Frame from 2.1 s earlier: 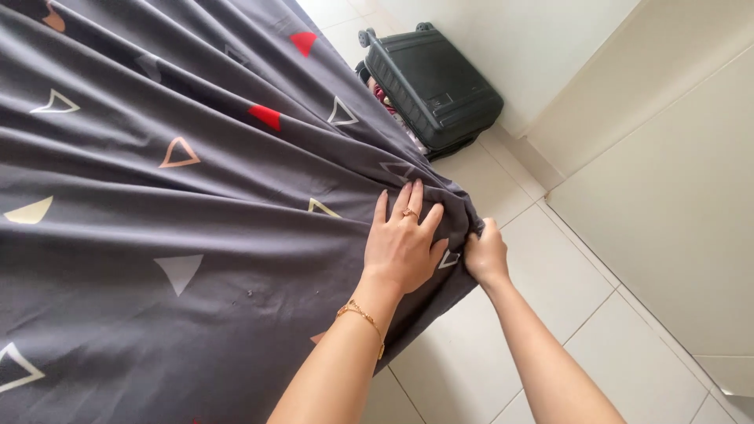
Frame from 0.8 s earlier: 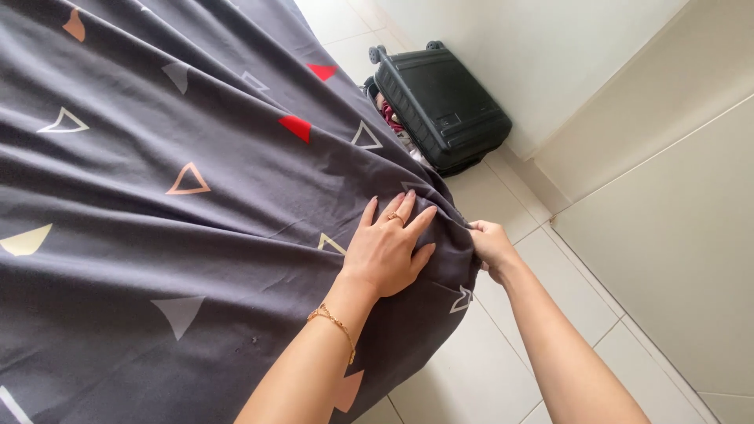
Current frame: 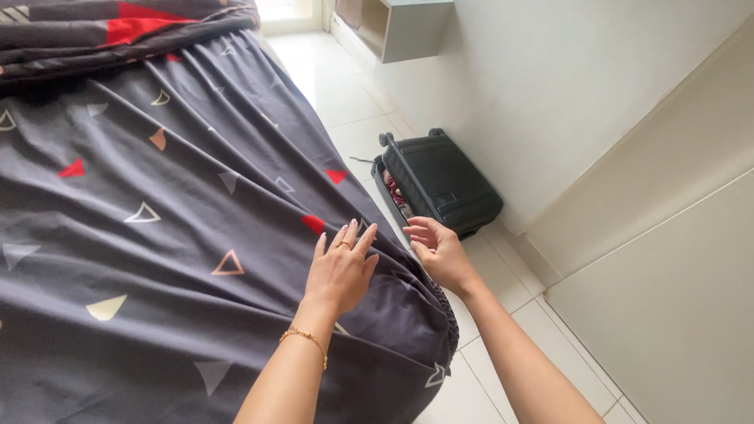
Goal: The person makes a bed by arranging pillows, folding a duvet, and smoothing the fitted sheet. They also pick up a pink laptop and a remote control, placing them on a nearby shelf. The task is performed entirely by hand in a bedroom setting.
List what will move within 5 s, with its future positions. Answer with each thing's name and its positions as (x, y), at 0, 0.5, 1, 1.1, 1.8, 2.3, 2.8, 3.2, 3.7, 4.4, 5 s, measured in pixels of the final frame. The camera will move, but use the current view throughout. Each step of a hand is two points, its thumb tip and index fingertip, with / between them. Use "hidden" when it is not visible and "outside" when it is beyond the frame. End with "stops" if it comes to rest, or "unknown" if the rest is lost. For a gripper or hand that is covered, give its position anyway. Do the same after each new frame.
grey patterned fitted sheet: (200, 241) (200, 241) (200, 241) (200, 241) (200, 241) (200, 241) (200, 241) (149, 212) (158, 229) (140, 201) (140, 201)
left hand: (376, 257)/(374, 227) (351, 214)/(348, 189) (341, 169)/(331, 146) (340, 156)/(326, 136) (309, 120)/(287, 109) (268, 126)/(250, 119) (254, 141)/(247, 145) (283, 119)/(288, 118) (278, 98)/(277, 107) (246, 21)/(246, 32) outside
right hand: (412, 245)/(406, 218) (406, 205)/(399, 187) (382, 152)/(376, 136) (381, 135)/(375, 121) (349, 88)/(342, 82) (309, 66)/(303, 67) (276, 86)/(279, 92) (283, 87)/(288, 98) (290, 73)/(287, 75) (271, 9)/(262, 3) outside

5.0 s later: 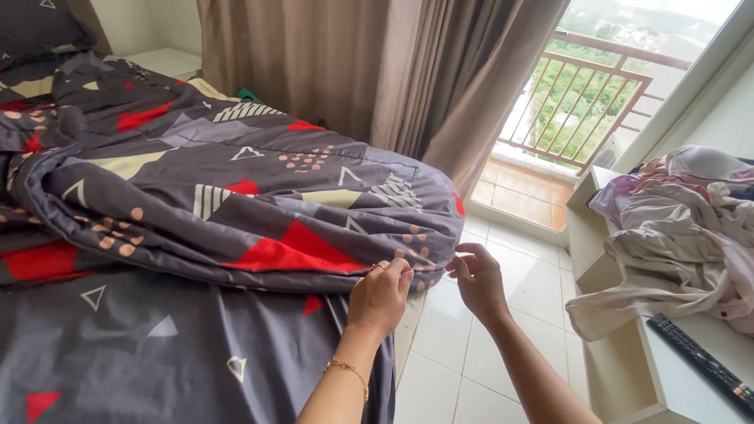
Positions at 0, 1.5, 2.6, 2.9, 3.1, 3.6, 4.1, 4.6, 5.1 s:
grey patterned duvet: (224, 188) (287, 228) (290, 222) (277, 216) (273, 216) (273, 203) (248, 195) (244, 192) (236, 193)
left hand: (408, 273)/(406, 273) (425, 254)/(418, 245) (427, 200)/(428, 201) (423, 179)/(423, 180) (415, 166)/(416, 167) (385, 135)/(384, 136) (371, 120)/(348, 99) (355, 122)/(352, 117) (350, 115)/(325, 103)
right hand: (457, 261)/(456, 251) (438, 243)/(434, 242) (446, 236)/(449, 209) (443, 222)/(447, 197) (439, 221)/(440, 204) (451, 155)/(450, 154) (368, 117)/(366, 113) (394, 152)/(406, 135) (372, 103)/(371, 97)

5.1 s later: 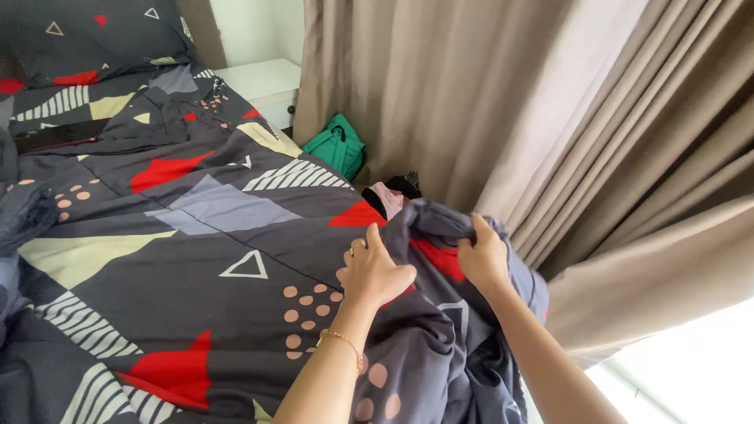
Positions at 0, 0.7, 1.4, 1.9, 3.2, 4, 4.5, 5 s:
grey patterned duvet: (253, 283) (198, 282) (106, 283) (87, 279) (30, 292) outside outside outside
left hand: (405, 274)/(372, 228) (280, 252)/(271, 240) (228, 264)/(207, 240) (126, 296)/(94, 296) (129, 276)/(50, 258) (10, 323)/(35, 301) (59, 386)/(26, 309) (25, 372)/outside
right hand: (464, 238)/(469, 217) (401, 310)/(435, 279) (233, 246)/(214, 232) (278, 271)/(288, 249) (248, 244)/(263, 224) (166, 296)/(172, 280) (161, 307)/(170, 272) (146, 315)/(152, 284)

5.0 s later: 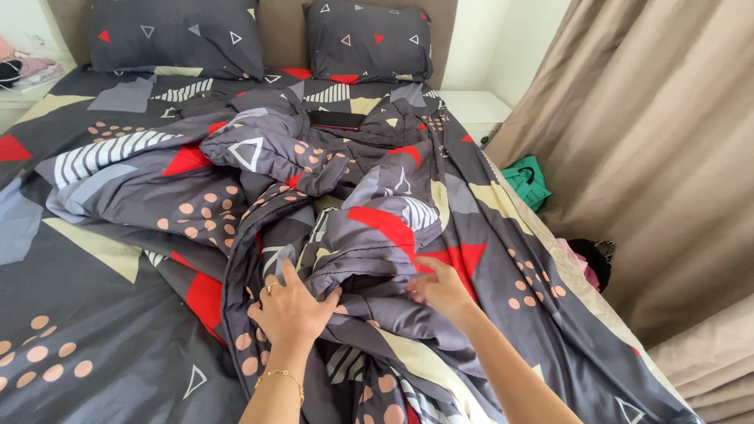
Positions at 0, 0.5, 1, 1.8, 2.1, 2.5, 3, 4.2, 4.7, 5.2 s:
grey patterned duvet: (300, 236) (282, 225) (265, 225) (280, 224) (277, 241) (281, 268) (282, 323) outside outside outside
left hand: (339, 292)/(285, 265) (308, 288)/(218, 282) (291, 282)/(213, 287) (266, 314)/(255, 313) (249, 341)/(243, 336) (248, 368)/(236, 363) (249, 401)/(233, 387) outside outside outside
right hand: (417, 287)/(416, 263) (354, 278)/(394, 257) (328, 280)/(378, 245) (345, 308)/(370, 286) (362, 329)/(370, 306) (356, 351)/(370, 329) (363, 368)/(381, 344) outside outside outside

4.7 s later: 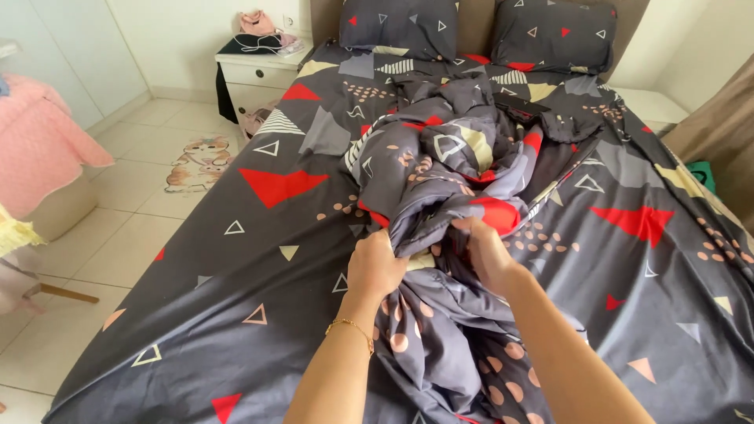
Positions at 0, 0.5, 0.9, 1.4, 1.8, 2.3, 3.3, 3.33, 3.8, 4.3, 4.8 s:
grey patterned duvet: (442, 218) (416, 222) (326, 213) (257, 210) (196, 204) (57, 223) (64, 225) (58, 225) outside outside (36, 226)
left hand: (409, 260)/(392, 248) (361, 266)/(358, 255) (237, 248)/(245, 233) (174, 230)/(191, 216) (97, 218)/(117, 209) outside outside outside outside outside outside
right hand: (451, 216)/(435, 232) (403, 245)/(427, 250) (312, 235)/(344, 244) (250, 227)/(278, 232) (186, 220)/(213, 225) (30, 240)/(73, 248) (108, 237)/(147, 250) (94, 235)/(132, 245) outside outside (37, 251)/(50, 255)

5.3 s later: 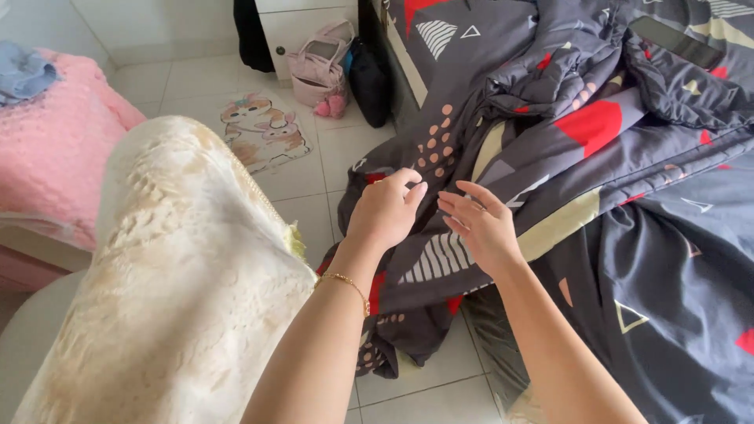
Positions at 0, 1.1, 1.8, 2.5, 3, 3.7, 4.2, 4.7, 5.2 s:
grey patterned duvet: (518, 183) (518, 183) (530, 174) (506, 153) (431, 158) (381, 183) (360, 228) (368, 233) (368, 233)
left hand: (423, 191)/(421, 183) (578, 102)/(569, 98) (551, 126)/(544, 106) (448, 113)/(443, 109) (322, 142)/(317, 146) (265, 184)/(256, 194) (301, 171)/(295, 177) (319, 134)/(319, 134) (358, 96)/(360, 99)
right hand: (456, 203)/(458, 182) (614, 121)/(629, 122) (603, 133)/(604, 131) (486, 103)/(489, 93) (373, 135)/(372, 121) (360, 179)/(358, 174) (394, 158)/(396, 151) (405, 151)/(402, 149) (447, 117)/(446, 110)

